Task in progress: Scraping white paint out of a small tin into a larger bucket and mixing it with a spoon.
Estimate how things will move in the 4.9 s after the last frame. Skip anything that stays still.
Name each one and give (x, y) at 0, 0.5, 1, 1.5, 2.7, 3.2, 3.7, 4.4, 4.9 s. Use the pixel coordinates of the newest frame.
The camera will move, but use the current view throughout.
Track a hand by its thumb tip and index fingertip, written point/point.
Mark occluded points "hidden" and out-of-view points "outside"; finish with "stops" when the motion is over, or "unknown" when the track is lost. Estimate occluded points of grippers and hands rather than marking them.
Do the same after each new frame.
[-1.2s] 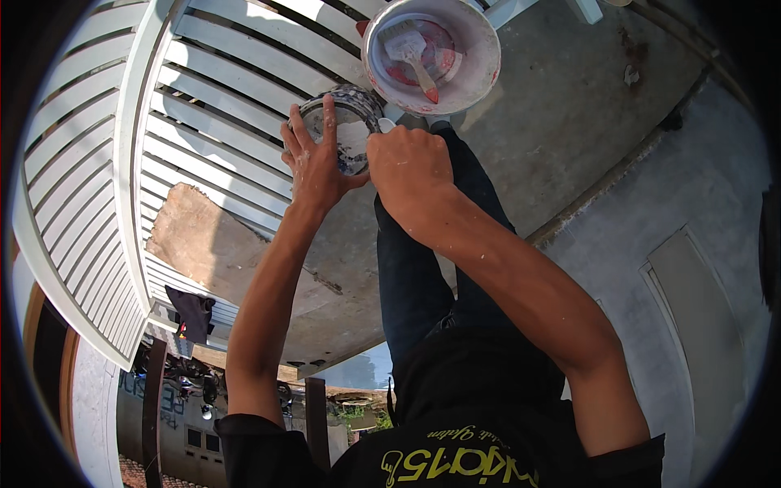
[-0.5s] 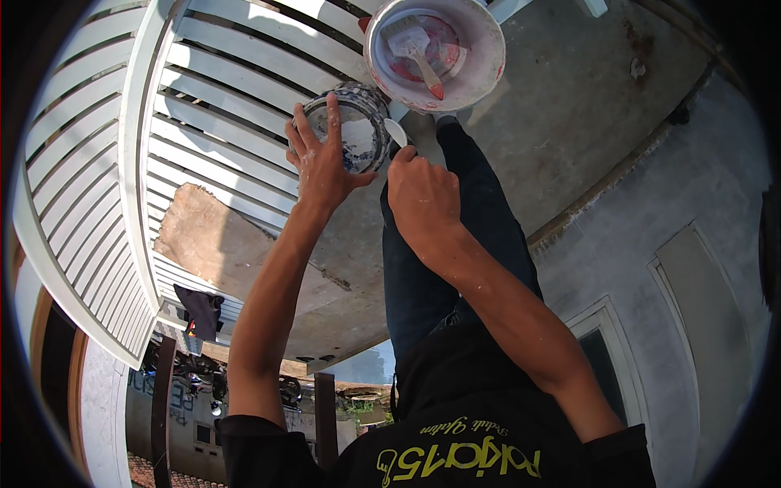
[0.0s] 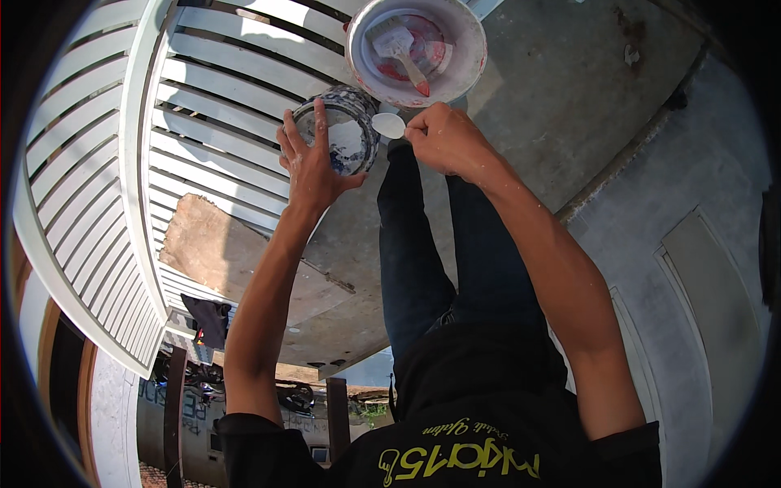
white plastic spoon: (397, 128) (392, 131) (394, 145) (394, 143) (399, 147) (391, 138) (398, 139) (418, 161) (474, 72)
left hand: (358, 178)/(320, 98) (363, 168)/(317, 92) (360, 166)/(309, 95) (359, 165)/(308, 95) (357, 179)/(303, 97) (358, 180)/(303, 103) (354, 178)/(306, 99) (366, 176)/(293, 121) (359, 182)/(304, 121)
right hand: (410, 130)/(411, 131) (405, 146)/(409, 149) (408, 167)/(410, 163) (405, 171)/(408, 167) (418, 159)/(416, 160) (404, 167)/(404, 160) (414, 141)/(411, 139) (431, 176)/(425, 170) (490, 88)/(485, 86)

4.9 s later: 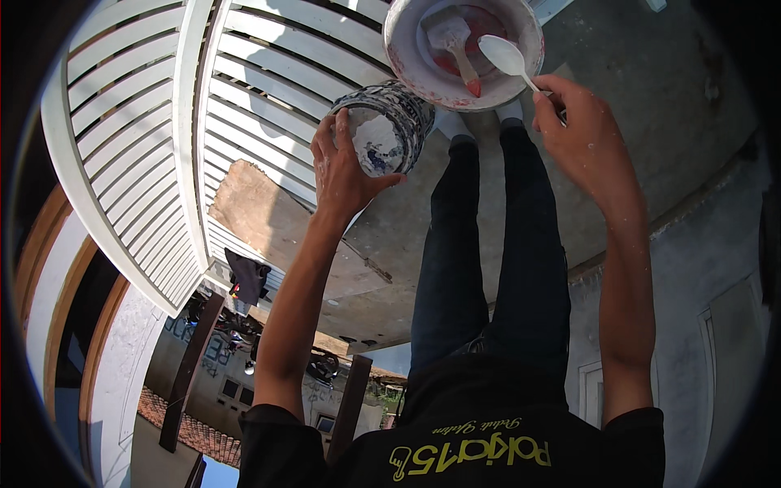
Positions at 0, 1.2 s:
white plastic spoon: (522, 73) (461, 35)
left hand: (396, 178)/(342, 108) (449, 86)/(428, 88)
right hand: (539, 94)/(536, 92) (479, 56)/(474, 43)

